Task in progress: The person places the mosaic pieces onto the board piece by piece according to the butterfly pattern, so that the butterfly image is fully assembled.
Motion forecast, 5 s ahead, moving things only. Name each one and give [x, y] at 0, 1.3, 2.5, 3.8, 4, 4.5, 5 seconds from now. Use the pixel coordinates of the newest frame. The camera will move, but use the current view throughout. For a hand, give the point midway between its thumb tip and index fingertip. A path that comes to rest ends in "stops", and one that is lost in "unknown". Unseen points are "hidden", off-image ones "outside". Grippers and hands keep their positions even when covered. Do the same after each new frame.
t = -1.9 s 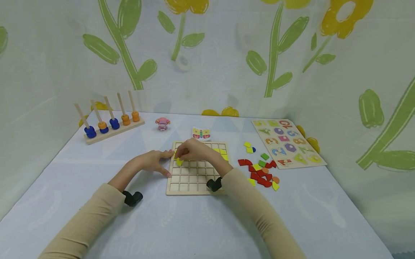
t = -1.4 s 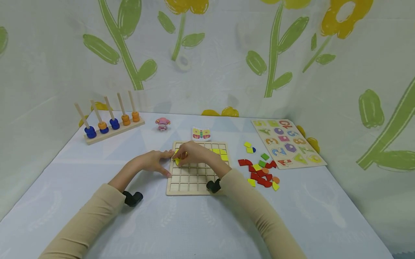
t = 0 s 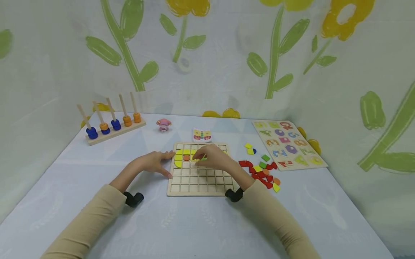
yellow square tile: hidden [252, 184] [243, 179] [189, 162] [186, 164] stops
right hand: [193, 163] [251, 186] [241, 179] [188, 160] [185, 162] [184, 164] [202, 163]

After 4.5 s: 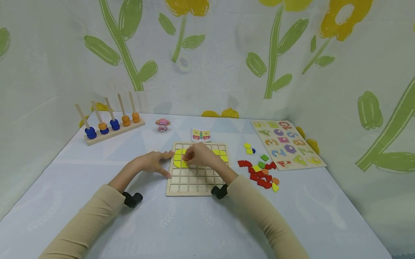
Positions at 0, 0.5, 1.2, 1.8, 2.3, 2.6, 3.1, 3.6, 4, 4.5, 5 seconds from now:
yellow square tile: [256, 168] [256, 168] [256, 168] [255, 168] [256, 168] [247, 162] [216, 159] [196, 162] [193, 164] stops
right hand: [183, 163] [201, 163] [245, 167] [256, 169] [256, 169] [246, 162] [214, 158] [195, 160] [193, 164] [200, 165] [226, 165]

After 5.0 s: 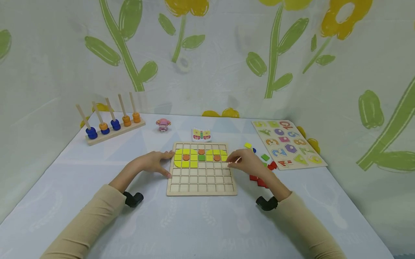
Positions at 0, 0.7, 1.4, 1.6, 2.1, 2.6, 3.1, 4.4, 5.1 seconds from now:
green square tile: [263, 165] [262, 165] [263, 166] [260, 164] [233, 161] [211, 162] [201, 164] stops
right hand: [226, 165] [260, 166] [262, 166] [260, 163] [232, 159] [208, 160] [200, 162] [236, 155] [250, 151]

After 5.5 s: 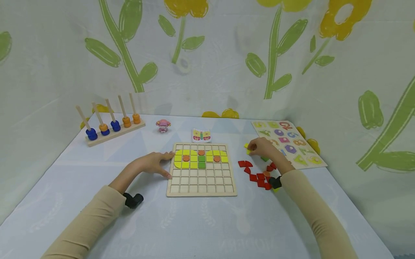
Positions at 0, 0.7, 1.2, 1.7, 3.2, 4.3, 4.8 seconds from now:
yellow square tile: [249, 151] [245, 153] [225, 158] [212, 164] stops
right hand: [247, 153] [244, 151] [226, 157] [211, 163] [231, 156] [245, 147] [246, 149]

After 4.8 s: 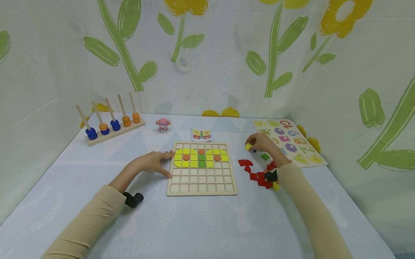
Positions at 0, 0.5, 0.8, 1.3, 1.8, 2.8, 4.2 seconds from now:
yellow square tile: [248, 147] [249, 150] [245, 151] [227, 158] [218, 163] stops
right hand: [246, 148] [249, 147] [243, 148] [227, 156] [216, 162] [217, 165] [275, 186]

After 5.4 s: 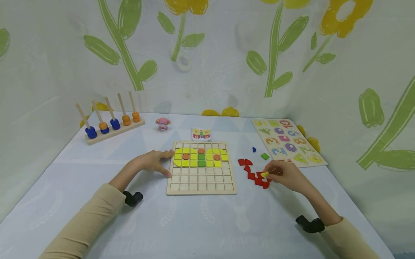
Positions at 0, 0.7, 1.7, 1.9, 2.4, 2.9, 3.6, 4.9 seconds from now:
yellow quarter-circle tile: [265, 174] [231, 167] [225, 163] stops
right hand: [264, 176] [230, 166] [222, 163] [223, 163] [223, 164] [230, 160] [246, 168] [243, 169]

